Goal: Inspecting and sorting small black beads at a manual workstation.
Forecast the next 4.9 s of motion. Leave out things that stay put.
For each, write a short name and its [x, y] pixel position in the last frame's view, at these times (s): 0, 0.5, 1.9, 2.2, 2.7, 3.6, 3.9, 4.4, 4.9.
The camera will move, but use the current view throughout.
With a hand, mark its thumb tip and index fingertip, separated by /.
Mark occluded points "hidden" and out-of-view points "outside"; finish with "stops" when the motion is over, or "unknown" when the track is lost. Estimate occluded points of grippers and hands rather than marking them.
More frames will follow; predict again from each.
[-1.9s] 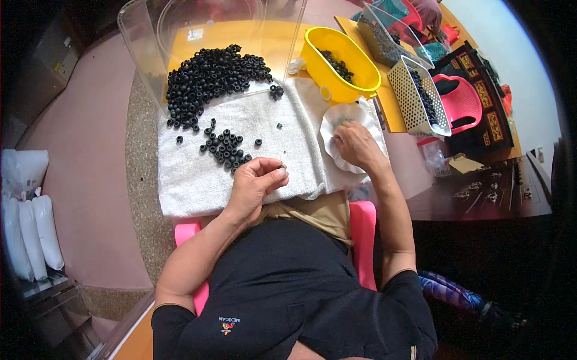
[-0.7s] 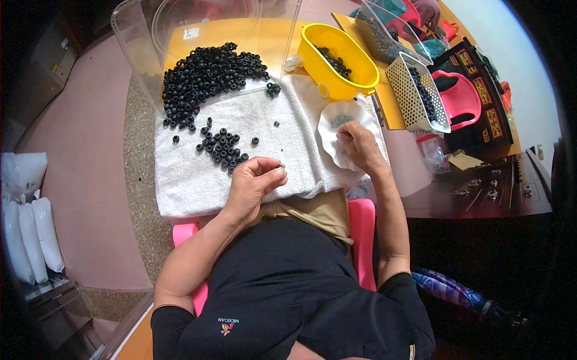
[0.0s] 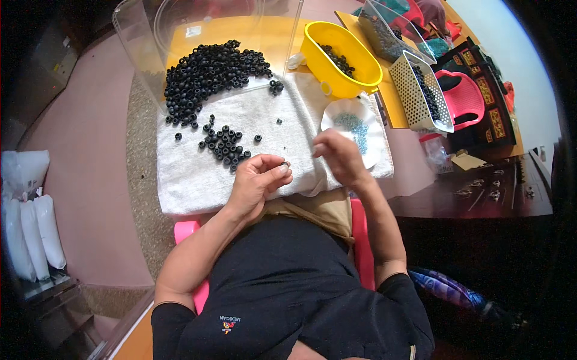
small black insert: [279, 121] [279, 121] [279, 123] [278, 132] [277, 153] [281, 156] [278, 157] hidden hidden
left hand: [283, 168]/[283, 162] [280, 165]/[280, 159] [278, 162]/[278, 158] [277, 161]/[278, 157] [278, 162]/[283, 156] [278, 163]/[279, 158] [275, 160]/[275, 155] [276, 161]/[272, 156] [279, 161]/[279, 157]
right hand: [318, 147]/[316, 146] [287, 163]/[287, 161] [288, 127]/[283, 121] [285, 126]/[280, 120] [282, 153]/[281, 150] [286, 162]/[284, 156] [286, 160]/[282, 151] [281, 166]/[281, 149] [331, 114]/[332, 102]

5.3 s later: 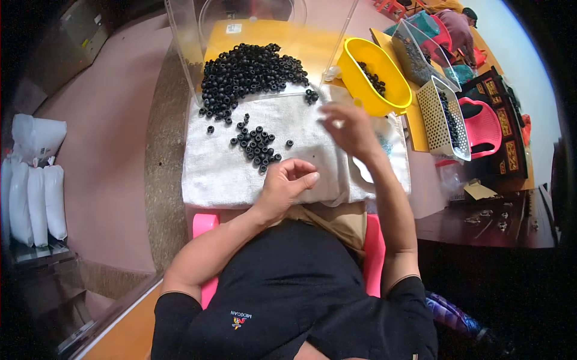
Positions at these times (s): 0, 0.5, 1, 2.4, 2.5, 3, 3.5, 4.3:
black ring bead: [289, 144] [306, 144] [309, 166] [315, 173] [319, 175] [316, 173] [309, 166] [309, 162]
left hand: [315, 177]/[314, 171] [303, 164]/[302, 163] [303, 167]/[300, 160] [311, 174]/[310, 171] [313, 175]/[312, 173] [313, 175]/[313, 174] [306, 165]/[308, 160] [305, 163]/[307, 159]
right hand: [325, 125]/[322, 112] [308, 151]/[306, 140] [309, 175]/[310, 161] [336, 172]/[335, 165] [325, 179]/[324, 172] [320, 181]/[319, 173] [301, 141]/[299, 136] [278, 119]/[277, 115]

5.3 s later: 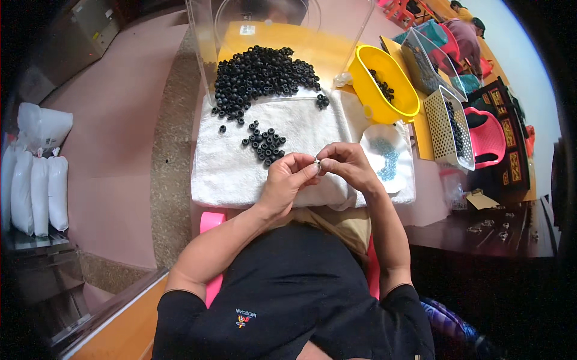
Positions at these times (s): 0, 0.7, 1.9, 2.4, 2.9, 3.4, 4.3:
right hand: [323, 162]/[320, 162] [324, 169]/[325, 170] [325, 170]/[329, 156] [389, 98]/[391, 89] [326, 105]/[325, 101] [318, 120]/[313, 113] [319, 171]/[320, 163]

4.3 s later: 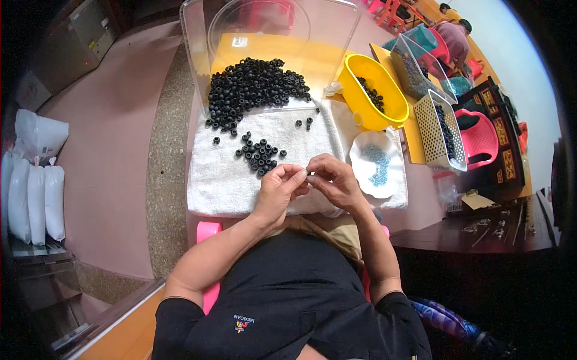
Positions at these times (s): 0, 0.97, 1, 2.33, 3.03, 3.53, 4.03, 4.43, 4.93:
black ring bead: [309, 173] [308, 176] [308, 178] [312, 182] [321, 190] [316, 184] [309, 176] stops
small black insert: [307, 127] [307, 127] [307, 127] [307, 127] [307, 127] [307, 127] [307, 127] [307, 144] [306, 168]
left hand: [302, 172]/[303, 171] [302, 174]/[303, 171] [303, 175]/[303, 172] [308, 180]/[309, 178] [315, 188]/[318, 186] [312, 183]/[313, 183] [303, 173]/[305, 170] [305, 176]/[308, 172] [306, 176]/[310, 173]
right hand: [310, 179]/[310, 171] [367, 166]/[366, 157] [371, 166]/[369, 157] [366, 166]/[366, 161] [324, 190]/[322, 187] [317, 188]/[314, 183] [319, 153]/[319, 150] [308, 130]/[308, 125] [309, 170]/[307, 166]

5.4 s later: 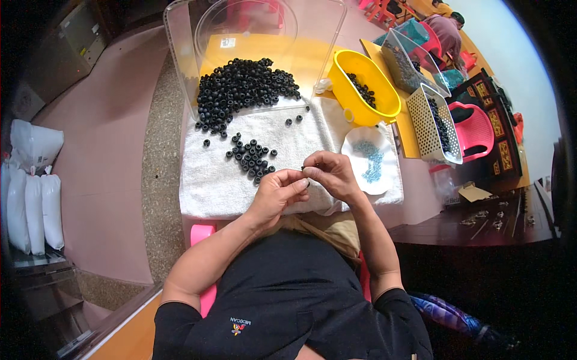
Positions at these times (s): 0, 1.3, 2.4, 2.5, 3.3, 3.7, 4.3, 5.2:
black ring bead: [307, 181] [308, 182] [308, 174] [311, 170] hidden hidden hidden hidden
black ring bead: [298, 118] [298, 118] [298, 118] [298, 118] [298, 118] [299, 123] [300, 175] [302, 176]
left hand: [304, 181]/[308, 179] [307, 185]/[302, 183] [300, 179]/[298, 176] [300, 179]/[299, 176] [302, 179]/[302, 178] [302, 179]/[302, 178] [296, 176]/[294, 168] [296, 178]/[295, 172]
right hand: [308, 171]/[305, 170] [310, 185]/[309, 181] [311, 177]/[315, 166] [315, 173]/[319, 162] [313, 124]/[313, 116] [303, 131]/[301, 124] [302, 183]/[301, 165] [305, 185]/[307, 176]

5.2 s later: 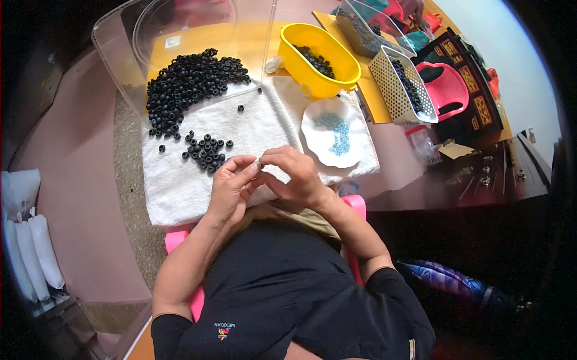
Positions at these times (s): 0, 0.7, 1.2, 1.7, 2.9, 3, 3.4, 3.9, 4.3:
right hand: [267, 172]/[266, 162] [323, 139]/[321, 132] [331, 133]/[328, 130] [332, 134]/[327, 130] [328, 139]/[323, 139] [327, 139]/[322, 137] [328, 141]/[324, 138] [329, 145]/[327, 143] [326, 136]/[320, 130]

